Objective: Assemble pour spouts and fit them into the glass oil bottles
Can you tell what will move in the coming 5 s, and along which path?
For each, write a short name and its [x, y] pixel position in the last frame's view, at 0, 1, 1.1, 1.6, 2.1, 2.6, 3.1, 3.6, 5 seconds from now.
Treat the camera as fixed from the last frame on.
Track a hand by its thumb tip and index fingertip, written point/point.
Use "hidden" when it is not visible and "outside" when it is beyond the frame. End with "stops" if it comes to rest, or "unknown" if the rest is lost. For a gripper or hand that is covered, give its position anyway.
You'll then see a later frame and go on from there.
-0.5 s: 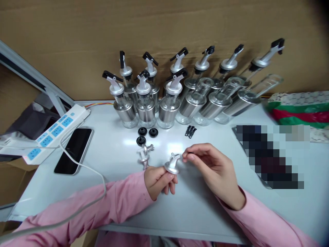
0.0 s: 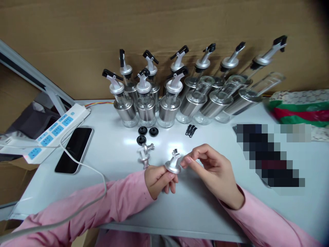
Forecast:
silver pour spout body: [173, 164] [173, 164] [173, 164] [174, 164] [174, 165] [173, 166] [176, 169] [177, 170] [185, 160]
small black spout cap: [182, 163] [185, 153] [184, 155] [183, 156] [183, 157] [182, 156] [186, 162] [185, 161] hidden
left hand: [173, 171]/[175, 183] [175, 171]/[172, 185] [174, 171]/[171, 186] [173, 170]/[168, 187] [173, 173]/[168, 187] [172, 173]/[169, 190] [175, 177]/[173, 190] [175, 178]/[172, 190] [147, 152]/[146, 136]
right hand: [185, 158]/[193, 162] [187, 157]/[185, 154] [185, 158]/[185, 156] [186, 159]/[181, 156] [185, 159]/[181, 159] [183, 159]/[180, 158] [188, 160]/[171, 164] [187, 159]/[173, 166] [190, 150]/[180, 156]

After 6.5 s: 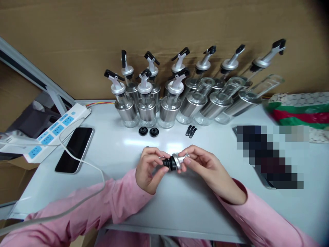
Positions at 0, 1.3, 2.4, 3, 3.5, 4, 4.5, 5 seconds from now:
silver pour spout body: [178, 161] [183, 171] [179, 158] [181, 157] [178, 162] [178, 166] [180, 170] [181, 173]
black rubber stopper: [170, 163] [177, 176] [172, 157] [175, 157] [178, 156] [179, 162] [180, 166] [181, 169]
left hand: [165, 166]/[163, 165] [175, 180]/[169, 184] [170, 160]/[165, 169] [172, 160]/[171, 164] [180, 169]/[175, 158] [179, 168]/[176, 160] [184, 172]/[179, 165] [183, 174]/[179, 169]
right hand: [183, 158]/[179, 159] [181, 165]/[182, 169] [179, 158]/[181, 160] [175, 162]/[170, 152] [181, 159]/[177, 168] [186, 165]/[179, 159] [184, 166]/[180, 168] [186, 168]/[184, 169]

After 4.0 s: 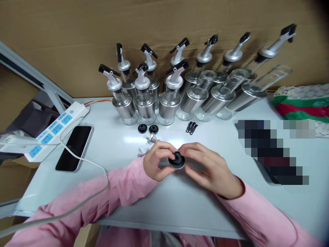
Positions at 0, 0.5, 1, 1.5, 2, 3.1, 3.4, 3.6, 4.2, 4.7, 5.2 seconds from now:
silver pour spout body: [177, 164] [179, 168] [180, 170] [181, 172] [179, 172] [182, 178] [183, 179] [182, 175] [180, 172] [180, 169] [181, 167]
black rubber stopper: [177, 160] [179, 165] [180, 167] [181, 169] [179, 168] [182, 173] [183, 173] [182, 168] [181, 165] stops
left hand: [178, 166]/[175, 158] [183, 170]/[178, 163] [183, 172]/[178, 167] [182, 173]/[177, 169] [186, 179]/[177, 166] [189, 186]/[181, 174] [188, 186]/[181, 176] [186, 182]/[182, 169] [182, 174]/[182, 167] [179, 172]/[182, 156] [176, 169]/[185, 162]
right hand: [185, 162]/[178, 157] [184, 164]/[180, 166] [186, 165]/[183, 167] [187, 165]/[185, 169] [184, 166]/[182, 166] [186, 172]/[185, 173] [187, 172]/[185, 172] [186, 170]/[186, 168] [185, 169]/[185, 168] [185, 167]/[184, 160] [184, 167]/[185, 164]

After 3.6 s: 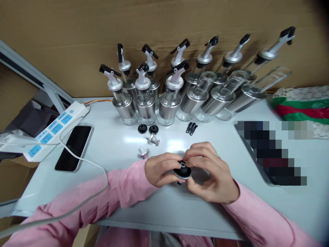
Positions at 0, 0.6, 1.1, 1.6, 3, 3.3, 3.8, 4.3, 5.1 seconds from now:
silver pour spout body: [182, 176] [181, 172] [180, 169] [181, 168] [181, 156] [183, 158] [169, 147] [171, 151] [173, 154]
small black spout cap: hidden [176, 178] [176, 176] hidden [186, 149] [184, 146] [167, 136] [168, 139] [169, 142]
black rubber stopper: [182, 169] [182, 165] [181, 163] [181, 163] [175, 159] [179, 165] [167, 154] [170, 158] [172, 162]
black spout lever: [191, 128] [191, 128] [191, 128] [191, 128] [191, 128] [191, 128] [191, 128] [182, 143] [181, 148]
left hand: [186, 182]/[182, 170] [182, 174]/[182, 167] [179, 172]/[182, 156] [176, 169]/[185, 163] [178, 167]/[179, 152] [184, 174]/[180, 157] [171, 164]/[173, 147] [175, 162]/[176, 152] [177, 164]/[176, 156]
right hand: [187, 171]/[186, 169] [185, 169]/[185, 168] [185, 168]/[184, 161] [184, 167]/[185, 164] [182, 160]/[178, 160] [185, 155]/[184, 171] [182, 153]/[183, 158] [183, 154]/[185, 158] [184, 152]/[183, 151]

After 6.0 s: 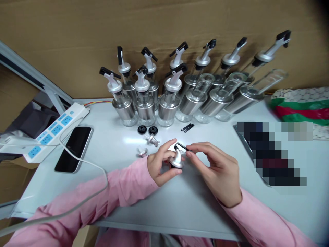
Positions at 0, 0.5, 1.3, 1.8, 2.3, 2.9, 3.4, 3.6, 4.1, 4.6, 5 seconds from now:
silver pour spout body: [176, 159] [176, 158] [174, 156] [175, 158] [174, 156] [173, 157] [172, 157] [172, 157] [173, 161] [173, 162] [174, 166]
small black spout cap: [176, 148] [175, 146] [172, 144] [173, 147] [170, 144] [167, 146] [167, 146] [167, 147] [167, 151] [167, 152] [168, 158]
black spout lever: [182, 147] [181, 149] [178, 146] [180, 151] [177, 147] [174, 148] [173, 148] [173, 149] [174, 151] [174, 151] [173, 156]
left hand: [180, 172]/[176, 140] [178, 169]/[174, 136] [176, 169]/[173, 138] [177, 171]/[174, 140] [177, 169]/[171, 140] [180, 172]/[169, 143] [181, 171]/[168, 143] [181, 173]/[167, 145] [181, 179]/[168, 147] [181, 177]/[167, 150] [182, 182]/[170, 152]
right hand: [189, 153]/[187, 151] [186, 156]/[185, 154] [179, 166]/[180, 150] [181, 165]/[183, 161] [182, 162]/[184, 163] [182, 160]/[179, 155] [181, 160]/[178, 159] [181, 160]/[178, 152] [182, 166]/[179, 161] [177, 163]/[179, 156] [177, 169]/[182, 168]

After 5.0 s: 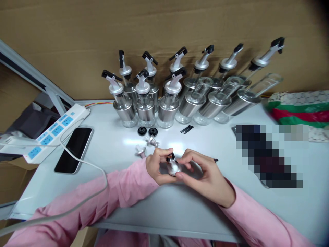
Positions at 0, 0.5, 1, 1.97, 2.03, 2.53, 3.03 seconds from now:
silver pour spout body: [174, 167] [176, 169] [180, 172] [210, 93] [219, 95] [240, 146] [226, 136]
black spout lever: [173, 156] [177, 159] [180, 158] [214, 94] [225, 96] [254, 148] [227, 130]
glass oil bottle with steel sleeve: [192, 103] [192, 103] [192, 103] [191, 104] [192, 104] [183, 165] hidden
left hand: [182, 183]/[170, 153] [184, 187]/[175, 156] [184, 184]/[187, 169] [179, 173]/[181, 160] [180, 172]/[180, 156] [183, 207]/[183, 154] unknown
right hand: [176, 170]/[181, 168] [174, 168]/[183, 168] [179, 162]/[183, 172] [201, 94]/[200, 90] [207, 92]/[207, 89] [209, 140]/[214, 144] [192, 140]/[197, 131]

